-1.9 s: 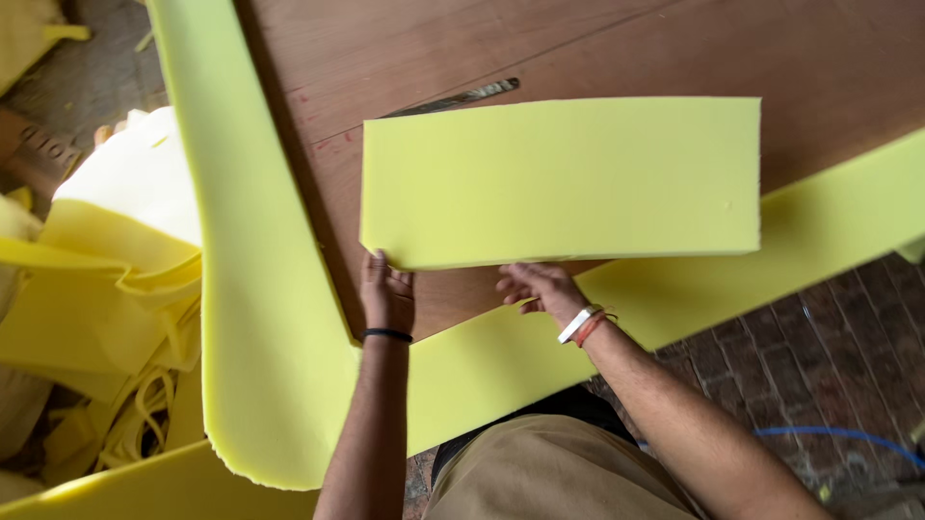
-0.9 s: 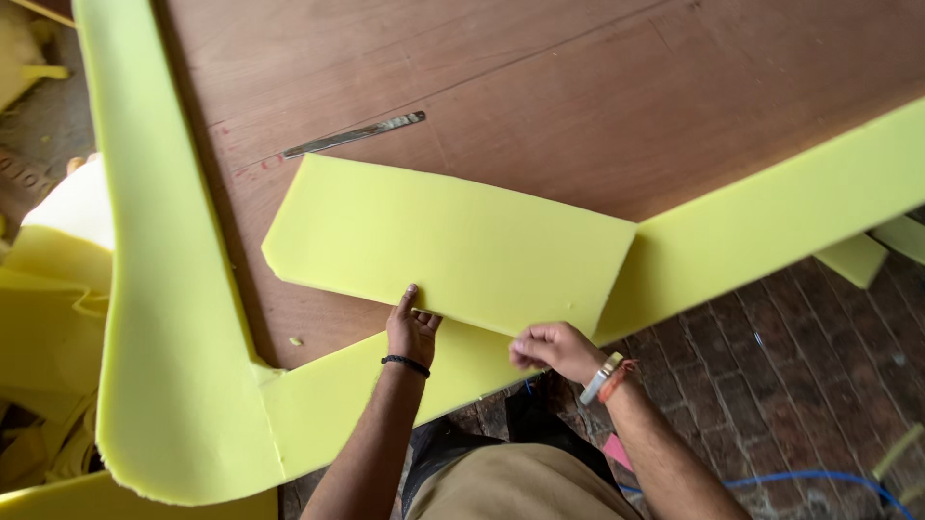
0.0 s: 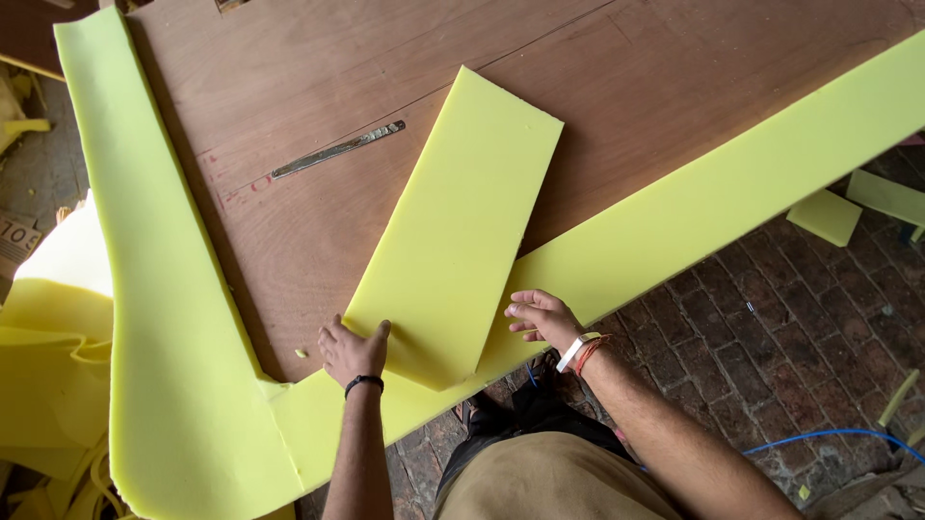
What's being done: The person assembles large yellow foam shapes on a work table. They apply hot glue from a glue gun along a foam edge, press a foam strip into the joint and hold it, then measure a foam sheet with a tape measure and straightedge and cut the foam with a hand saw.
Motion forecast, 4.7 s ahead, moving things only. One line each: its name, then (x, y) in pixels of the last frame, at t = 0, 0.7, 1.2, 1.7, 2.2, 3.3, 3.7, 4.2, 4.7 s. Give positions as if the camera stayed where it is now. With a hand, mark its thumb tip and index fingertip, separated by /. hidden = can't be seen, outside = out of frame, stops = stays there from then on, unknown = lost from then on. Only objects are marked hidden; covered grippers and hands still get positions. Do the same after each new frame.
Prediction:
short yellow foam piece: (455, 231) (451, 173) (512, 171) (525, 142) (529, 150) (774, 20) (764, 55) (761, 78) (761, 78)
flat metal saw blade: (340, 149) (340, 149) (340, 149) (340, 149) (343, 164) (734, 123) (740, 111) (762, 122) hidden
left hand: (384, 328)/(332, 315) (533, 342)/(534, 303) (519, 273)/(520, 266) (404, 193)/(397, 183) (385, 164)/(377, 144) (714, 125)/(691, 137) (760, 141)/(752, 116) (899, 214)/(903, 195) (924, 383)/outside
right hand: (515, 307)/(514, 299) (528, 291)/(497, 285) (577, 273)/(576, 259) (611, 232)/(609, 233) (619, 239)/(618, 250) (772, 113)/(758, 116) (851, 162)/(841, 167) outside outside

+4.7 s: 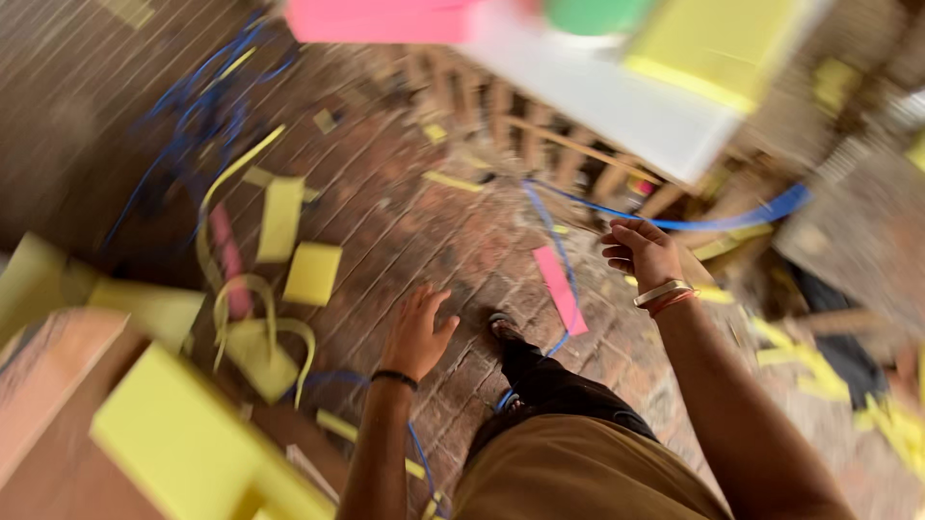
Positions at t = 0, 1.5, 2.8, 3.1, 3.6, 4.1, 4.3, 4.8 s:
left hand: (455, 319)/(445, 291) outside outside outside outside outside outside outside
right hand: (621, 230)/(612, 228) outside outside outside outside outside outside outside

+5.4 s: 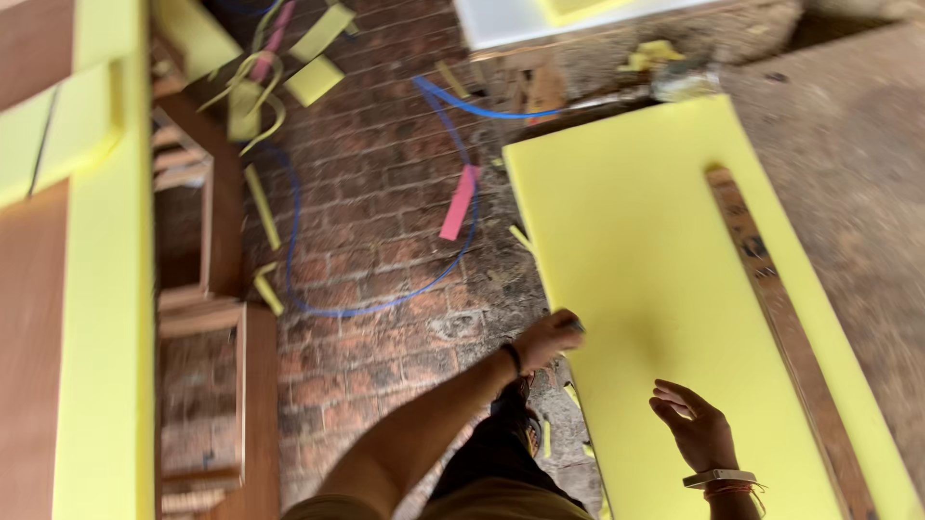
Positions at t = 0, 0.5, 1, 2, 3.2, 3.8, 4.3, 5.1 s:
flat metal saw blade: (43, 140) (43, 140) (43, 140) (33, 133) (121, 185) (327, 259) (671, 319) (686, 176)
blue tape measure: (569, 332) (295, 393) (147, 389) (83, 283) (116, 293) (321, 311) (500, 330) (509, 271)
left hand: (585, 338)/(584, 331) (262, 381)/(290, 374) (97, 389)/(128, 375) (35, 271)/(66, 268) (77, 277)/(98, 273) (314, 312)/(319, 303) (512, 340)/(521, 329) (524, 264)/(527, 263)
right hand: (656, 401)/(660, 385) (448, 317)/(441, 304) (268, 288)/(267, 279) (91, 148)/(62, 132) (172, 225)/(182, 226) (340, 322)/(348, 327) (613, 339)/(624, 345) (641, 219)/(651, 223)

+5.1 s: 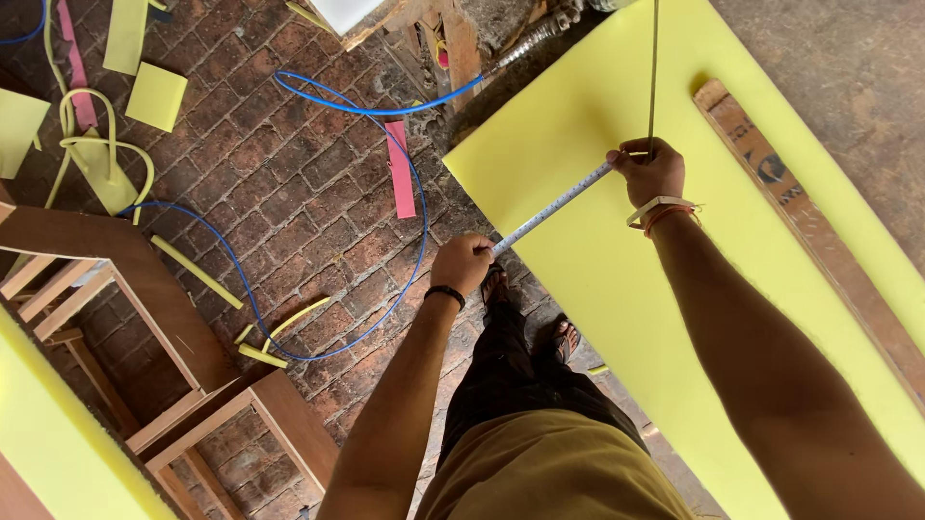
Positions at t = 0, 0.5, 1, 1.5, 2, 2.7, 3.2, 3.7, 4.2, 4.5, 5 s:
flat metal saw blade: (653, 79) (644, 74) (630, 183) (654, 167) (656, 163) (748, 243) (834, 384) (891, 466) (894, 466) (893, 457) (871, 448)
blue tape measure: (477, 259) (469, 241) (469, 233) (464, 233) (465, 235) (477, 265) (631, 417) (659, 484) stops
left hand: (492, 251)/(494, 245) (482, 233)/(482, 232) (481, 227)/(482, 224) (476, 222)/(478, 220) (477, 229)/(474, 228) (491, 262)/(491, 258) (656, 403)/(654, 400) (684, 469)/(682, 464) (680, 473)/(677, 469) (684, 475)/(679, 471) (676, 476)/(672, 470)
right hand: (608, 146)/(620, 144) (604, 113)/(615, 117) (648, 226)/(650, 219) (678, 207)/(675, 196) (689, 195)/(681, 182) (765, 282)/(761, 268) (848, 432)/(845, 416) (910, 511)/(903, 494) (911, 510)/(901, 492) (917, 499)/(907, 482) (906, 483)/(892, 465)

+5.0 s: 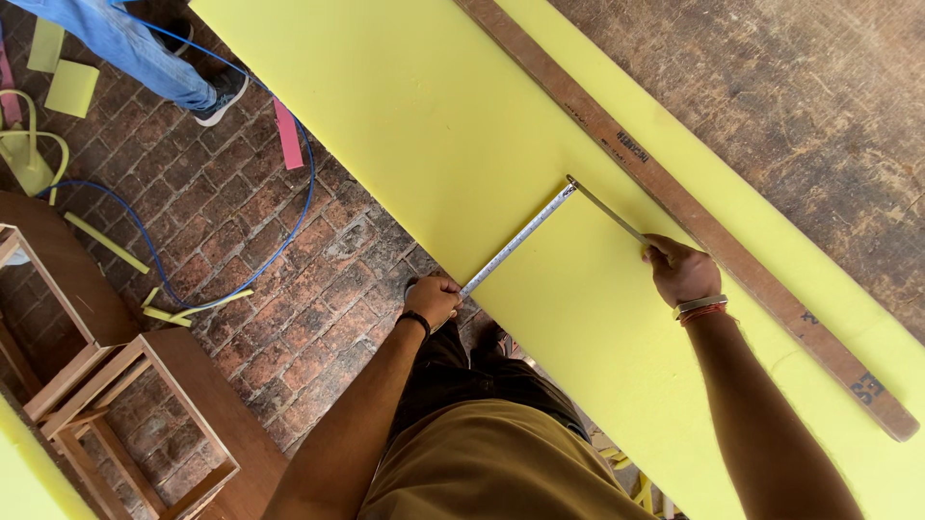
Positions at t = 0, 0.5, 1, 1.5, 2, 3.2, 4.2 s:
flat metal saw blade: (616, 218) (615, 211) (668, 240) (750, 418) outside outside outside
blue tape measure: (448, 305) (450, 308) (458, 317) (533, 426) outside outside outside
left hand: (465, 293)/(466, 292) (469, 291)/(472, 289) (476, 301)/(480, 300) (556, 406)/(560, 405) outside outside outside
right hand: (648, 242)/(637, 231) (656, 241)/(646, 229) (706, 275)/(698, 260) (756, 467)/(757, 452) outside outside outside

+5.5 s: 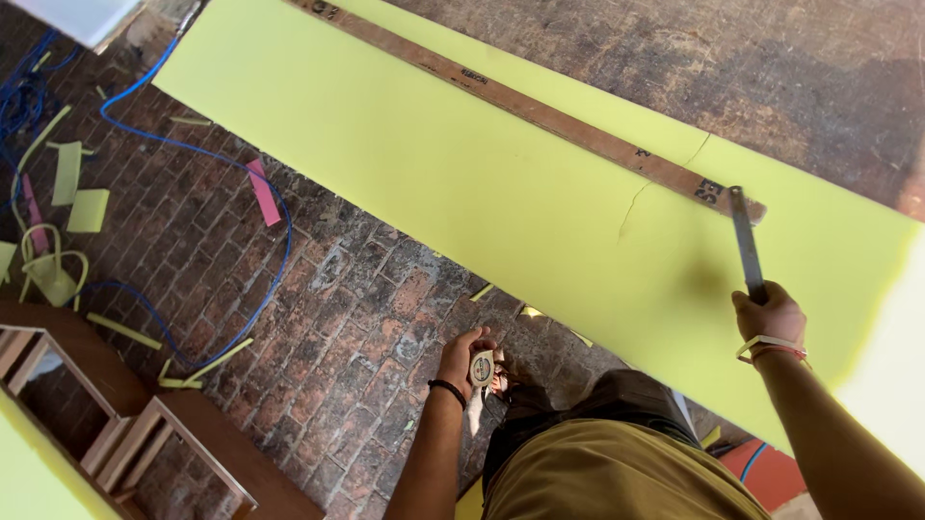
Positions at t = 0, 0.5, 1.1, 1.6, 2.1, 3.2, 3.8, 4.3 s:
flat metal saw blade: (747, 248) (793, 161) (746, 133) (511, 117) (489, 121) (424, 175) (403, 182) (421, 175)
long yellow foam sheet: (556, 202) (554, 202) (556, 218) (490, 246) stops
blue tape measure: (481, 368) (517, 305) (502, 284) (395, 157) (318, 119) (318, 144) stops
long wooden straightedge: (474, 84) (474, 84) (474, 84) (460, 79) (430, 93) (336, 99) (329, 112) (331, 101)
left hand: (479, 323)/(489, 326) (538, 272)/(540, 280) (520, 255)/(521, 265) (413, 157)/(412, 154) (340, 131)/(339, 122) (240, 59)/(209, 52) (235, 72)/(203, 62) (230, 66)/(206, 56)
right hand: (727, 290)/(740, 290) (778, 193)/(784, 205) (733, 170)/(753, 172) (530, 138)/(533, 116) (490, 145)/(503, 127) (428, 189)/(439, 175) (410, 195)/(423, 174) (425, 187)/(435, 170)

